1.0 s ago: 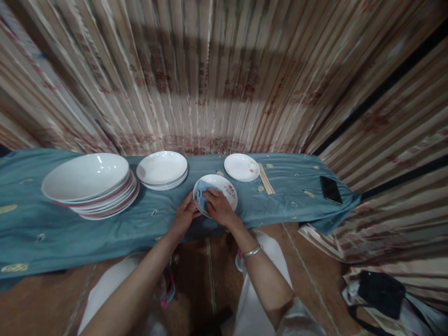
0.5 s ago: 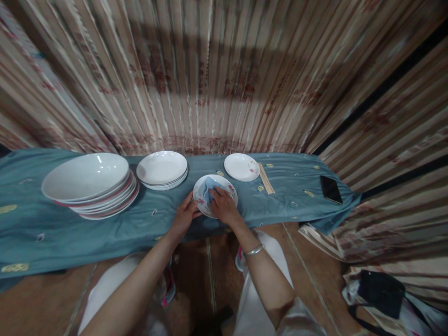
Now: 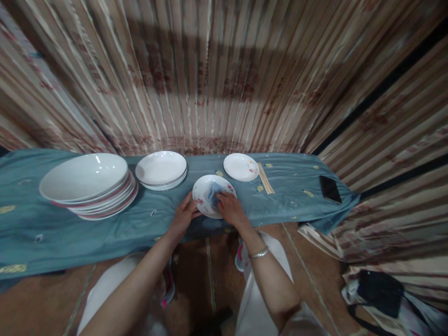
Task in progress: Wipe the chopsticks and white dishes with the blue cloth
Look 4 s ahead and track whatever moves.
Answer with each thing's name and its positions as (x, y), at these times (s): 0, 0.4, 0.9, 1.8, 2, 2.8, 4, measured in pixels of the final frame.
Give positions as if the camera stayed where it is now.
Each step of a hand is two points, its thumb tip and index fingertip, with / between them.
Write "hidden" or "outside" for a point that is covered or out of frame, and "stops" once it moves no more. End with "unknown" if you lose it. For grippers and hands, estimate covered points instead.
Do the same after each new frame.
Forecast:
blue cloth: (216, 194) (217, 199) (215, 205) (203, 209) (203, 208) (199, 192) (217, 193)
right hand: (219, 202)/(214, 196) (221, 202)/(217, 201) (220, 204)/(217, 207) (209, 209)/(205, 214) (206, 208)/(203, 213) (202, 199)/(195, 191) (216, 198)/(219, 193)

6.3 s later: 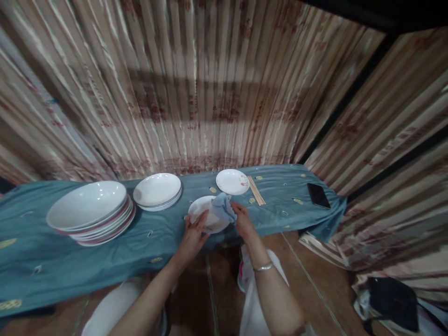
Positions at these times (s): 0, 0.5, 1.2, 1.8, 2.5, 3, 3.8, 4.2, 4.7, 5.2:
small white floral dish: (209, 214) (207, 208) (198, 206) (196, 204) (195, 206) (199, 207) (198, 208) (196, 207) (194, 207) (191, 209)
blue cloth: (223, 207) (240, 201) (203, 191) (206, 187) (212, 195) (212, 193) (196, 198) (207, 190) (210, 199) (208, 208)
left hand: (205, 232)/(211, 214) (208, 221)/(210, 219) (191, 207)/(192, 205) (182, 200)/(188, 200) (177, 202)/(183, 200) (182, 206)/(187, 206) (182, 207)/(187, 205) (181, 205)/(189, 203) (178, 205)/(185, 202) (176, 205)/(182, 201)
right hand: (228, 204)/(226, 205) (243, 198)/(238, 198) (200, 203)/(197, 191) (200, 197)/(198, 183) (211, 197)/(213, 189) (212, 198)/(214, 184) (190, 215)/(185, 201) (204, 197)/(202, 185) (208, 204)/(213, 193) (201, 220)/(209, 205)

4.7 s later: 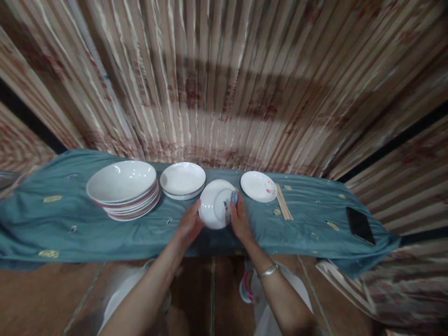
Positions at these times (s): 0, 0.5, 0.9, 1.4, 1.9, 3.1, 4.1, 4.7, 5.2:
blue cloth: (234, 199) (230, 208) (229, 210) (224, 212) (223, 205) (228, 192) (232, 202) (233, 209) (225, 218)
left hand: (203, 198)/(209, 197) (201, 198)/(206, 194) (202, 198)/(205, 196) (204, 197)/(206, 196) (208, 198)/(210, 195) (213, 202)/(215, 199) stops
right hand: (232, 204)/(237, 192) (222, 219)/(231, 204) (220, 225)/(229, 207) (213, 232)/(221, 210) (212, 224)/(221, 201) (229, 196)/(229, 184) (229, 209)/(234, 197) (227, 222)/(235, 205) (217, 239)/(226, 214)

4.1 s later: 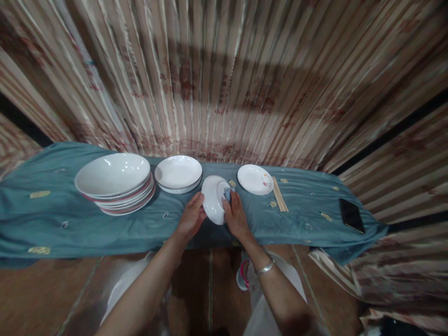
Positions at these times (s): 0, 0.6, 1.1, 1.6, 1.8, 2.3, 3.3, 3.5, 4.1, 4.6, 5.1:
small white floral dish: (216, 200) (217, 199) (218, 198) (218, 199) (218, 199) (221, 200) (228, 203) (227, 203) (227, 203) (224, 202) (221, 201)
blue cloth: (228, 195) (229, 202) (221, 211) (218, 208) (215, 203) (222, 195) (237, 180) (237, 180) (237, 181) (237, 192) (233, 199)
right hand: (225, 202)/(230, 191) (223, 215)/(231, 198) (213, 232)/(222, 206) (206, 236)/(212, 209) (202, 231)/(205, 208) (209, 220)/(208, 202) (236, 196)/(233, 180) (237, 194)/(235, 179) (241, 189)/(237, 178) (241, 190)/(237, 184) (235, 195)/(233, 188)

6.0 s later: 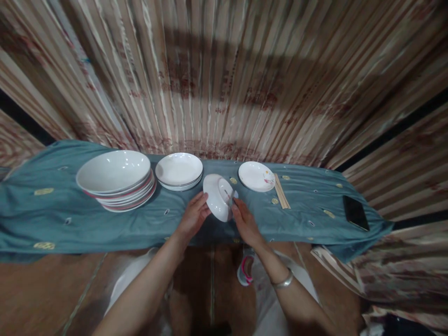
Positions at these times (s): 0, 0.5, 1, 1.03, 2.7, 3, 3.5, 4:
small white floral dish: (219, 197) (219, 196) (218, 197) (218, 197) hidden (232, 202) stops
blue cloth: (234, 199) (231, 205) (226, 210) (226, 210) (233, 192) (244, 185) (244, 184) (251, 184)
right hand: (233, 206)/(231, 198) (228, 218)/(229, 202) (215, 235)/(220, 210) (214, 236)/(219, 210) (222, 214)/(218, 197) (232, 203)/(231, 185) (247, 192)/(244, 178) (252, 186)/(248, 179)

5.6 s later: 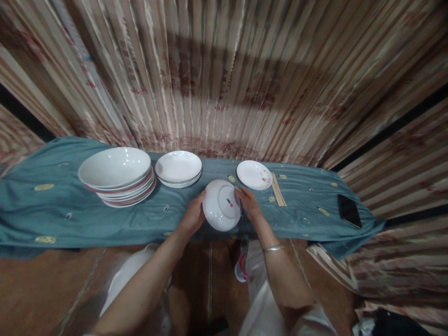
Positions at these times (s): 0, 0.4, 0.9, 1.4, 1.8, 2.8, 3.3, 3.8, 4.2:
small white floral dish: (221, 204) (223, 206) (217, 199) (213, 192) (211, 190) (221, 186) (232, 189) (229, 194) (227, 196)
blue cloth: hidden hidden hidden (235, 203) (230, 207) (229, 210) (242, 204) (243, 210) (243, 214)
left hand: (209, 192)/(213, 196) (210, 192)/(214, 197) (203, 187)/(207, 189) (205, 187)/(207, 189) (206, 188)/(208, 187) (221, 197)/(224, 199) (233, 206)/(238, 205) (234, 214)/(240, 206) (230, 216)/(236, 212)
right hand: (235, 190)/(233, 188) (234, 190)/(232, 189) (237, 189)/(232, 190) (233, 194)/(229, 196) (229, 202)/(228, 206) (234, 200)/(233, 205) (248, 194)/(247, 195) unknown

